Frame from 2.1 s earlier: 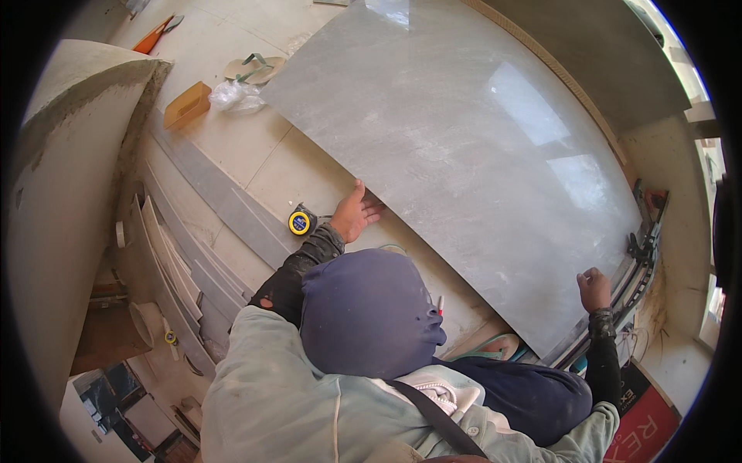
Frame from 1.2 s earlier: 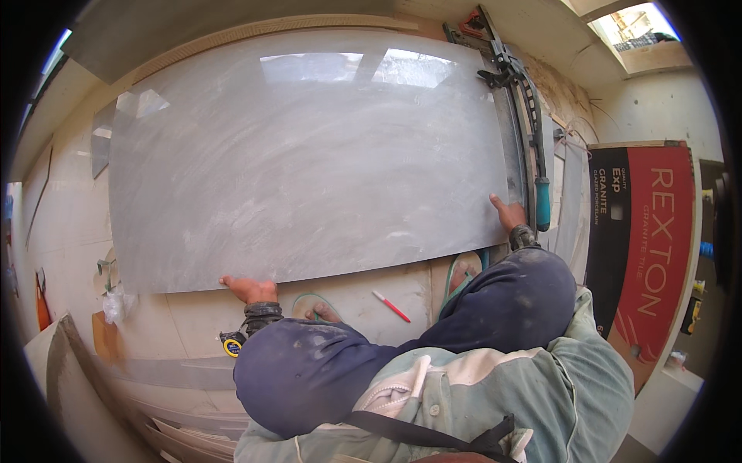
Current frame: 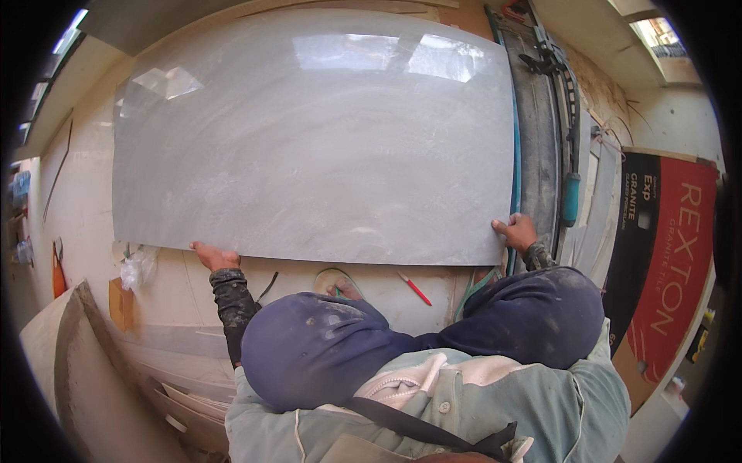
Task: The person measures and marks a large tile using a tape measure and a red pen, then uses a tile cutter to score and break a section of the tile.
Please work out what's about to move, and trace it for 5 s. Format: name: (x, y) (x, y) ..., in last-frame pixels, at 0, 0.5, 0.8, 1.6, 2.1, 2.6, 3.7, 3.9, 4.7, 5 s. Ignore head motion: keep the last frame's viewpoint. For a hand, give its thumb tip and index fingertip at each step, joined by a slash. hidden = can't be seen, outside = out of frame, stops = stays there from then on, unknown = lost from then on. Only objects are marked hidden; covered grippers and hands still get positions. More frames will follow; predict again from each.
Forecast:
large grey glossy tile: (319, 139) (298, 156) (303, 158) (320, 182) (358, 192) stops
black and yellow tape measure: (247, 315) (247, 315) (247, 315) (247, 315) (247, 315) (252, 304) (272, 309) (318, 310) (458, 258) (488, 226)
red pen with white end: (415, 288) (415, 288) (415, 288) (415, 288) (415, 288) (415, 285) (379, 251) (434, 251) (446, 223) (481, 196)
left hand: (189, 240)/(206, 238) (185, 237)/(201, 235) (180, 232)/(197, 231) (170, 249)/(184, 258) (172, 307)/(168, 315) (265, 314)/(237, 286) (275, 294)/(282, 287) (335, 299)/(322, 291) (455, 240)/(438, 256) (464, 258)/(453, 253)
right hand: (494, 224)/(505, 228) (484, 237)/(494, 237) (488, 240)/(498, 238) (465, 257)/(470, 253) (462, 248)/(450, 234) (440, 302)/(433, 300) (381, 271)/(380, 261) (414, 283)/(416, 252) (459, 261)/(450, 237) (488, 227)/(479, 208)

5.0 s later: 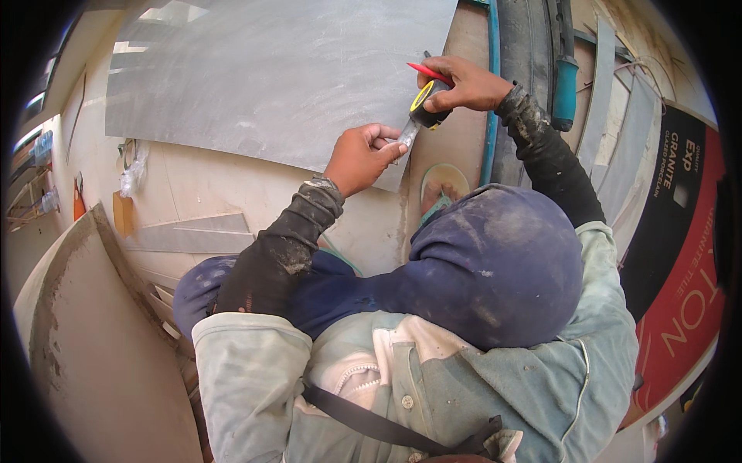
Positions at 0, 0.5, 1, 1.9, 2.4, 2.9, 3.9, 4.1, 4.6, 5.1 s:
black and yellow tape measure: (430, 104) (439, 35) (441, 36) (438, 53) (430, 63) stops
red pen with white end: (429, 73) (440, 14) (443, 20) (447, 32) (479, 85) (463, 125) (457, 124) stops
left hand: (403, 146)/(396, 142) (397, 191)/(383, 185) (386, 185)/(409, 118) (395, 162)/(422, 91) (395, 157)/(428, 87) stops
right hand: (429, 105)/(427, 88) (434, 38)/(435, 19) (434, 37)/(435, 22) (435, 55)/(440, 35) (476, 91)/(478, 84) (491, 152)/(453, 109) (436, 122)/(433, 113) stops

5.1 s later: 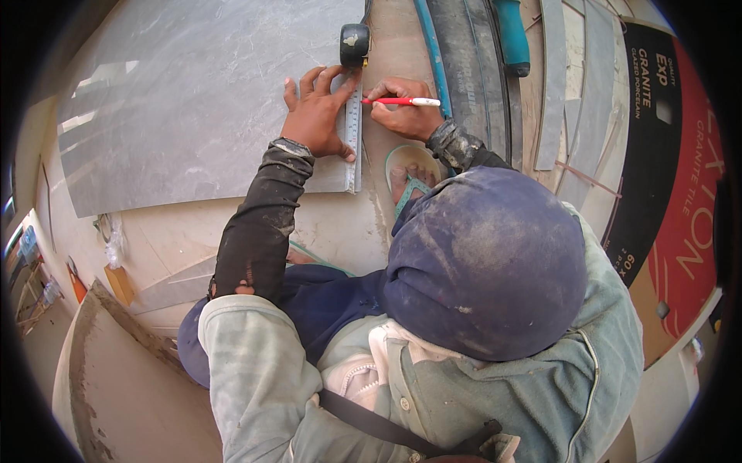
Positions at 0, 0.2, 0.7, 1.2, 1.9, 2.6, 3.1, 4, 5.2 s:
black and yellow tape measure: (355, 44) (352, 44) (353, 45) (354, 47) (350, 47) (352, 46) (354, 45) (336, 65) outside
red pen with white end: (401, 102) (398, 101) (400, 102) (397, 103) (405, 102) (396, 99) (429, 96) (359, 38) outside
right hand: (377, 105)/(373, 99) (375, 107)/(372, 100) (374, 107)/(373, 100) (374, 108)/(372, 102) (381, 105)/(379, 100) (372, 106)/(370, 100) (390, 81)/(392, 64) (344, 89)/(332, 45) outside

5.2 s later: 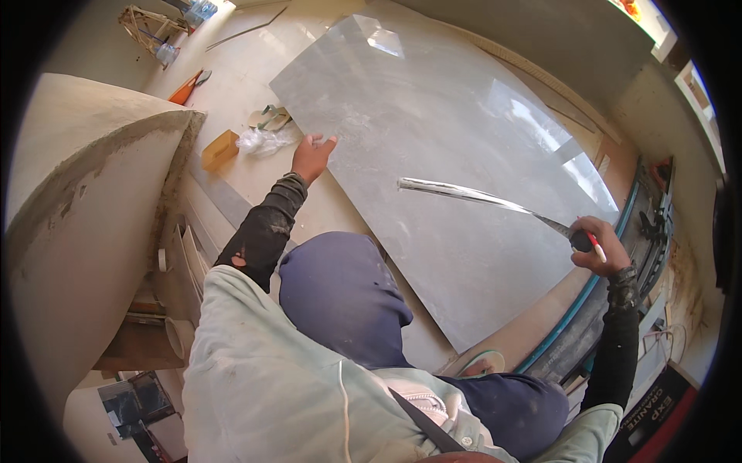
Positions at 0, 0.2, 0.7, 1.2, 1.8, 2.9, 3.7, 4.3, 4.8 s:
black and yellow tape measure: (581, 240) (595, 225) (559, 158) (499, 84) (432, 136) (346, 33) (360, 4) (363, 7) (328, 53)
red pen with white end: (596, 245) (613, 232) (578, 159) (515, 82) (439, 140) (360, 32) (391, 9) outside (360, 17)
left hand: (336, 137)/(321, 136) (342, 167)/(341, 179) (351, 166)/(355, 172) (346, 167)/(346, 179) (308, 146)/(299, 139) (283, 96)/(275, 102) stops
right hand: (578, 259)/(577, 233) (590, 242)/(591, 216) (555, 174)/(556, 153) (496, 98)/(495, 82) (426, 144)/(433, 127) (362, 39)/(354, 35) (388, 7)/(384, 5) outside/(374, 2) (362, 14)/(364, 14)

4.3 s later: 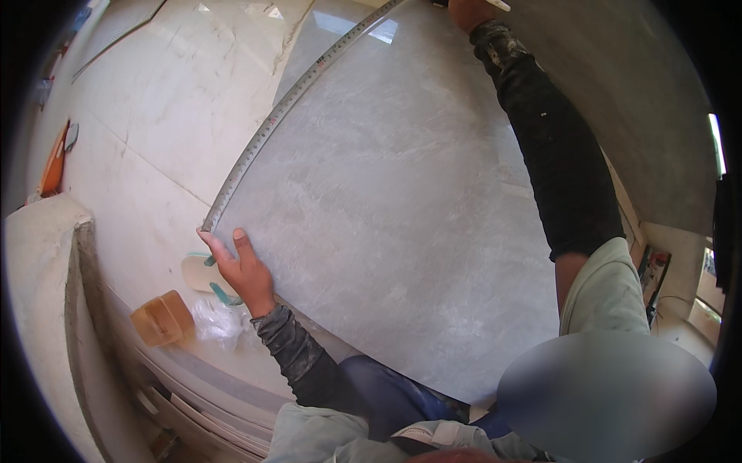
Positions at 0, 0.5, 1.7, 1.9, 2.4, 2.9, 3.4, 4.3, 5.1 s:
black and yellow tape measure: (439, 3) (291, 86) (280, 91) (280, 91) (278, 94) (276, 98) (274, 101) hidden hidden
red pen with white end: (496, 3) (392, 12) (386, 17) (384, 17) hidden hidden hidden hidden hidden
right hand: outside (401, 7)/(402, 5) (395, 8)/(398, 6) (395, 8)/(398, 5) (393, 9)/(397, 7) (395, 6)/(396, 5) (397, 9)/(397, 6) (395, 9)/(398, 6) outside

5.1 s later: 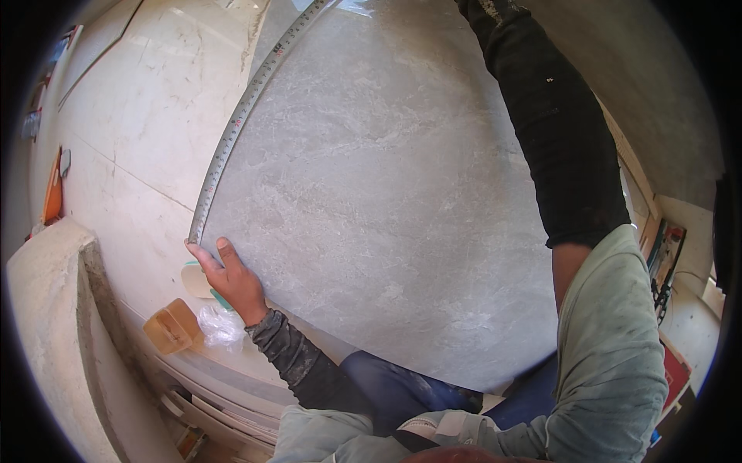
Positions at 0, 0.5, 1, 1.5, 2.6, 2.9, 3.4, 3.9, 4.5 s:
black and yellow tape measure: hidden (251, 94) (248, 100) (251, 98) (536, 190) (515, 261) (522, 261) (627, 364) hidden
red pen with white end: hidden hidden outside outside (522, 210) (500, 274) (520, 270) (624, 368) (581, 381)
right hand: outside outside outside outside (506, 199)/(500, 175) (488, 270)/(499, 241) (493, 268)/(535, 241) (621, 360)/(638, 358) (581, 381)/(586, 386)

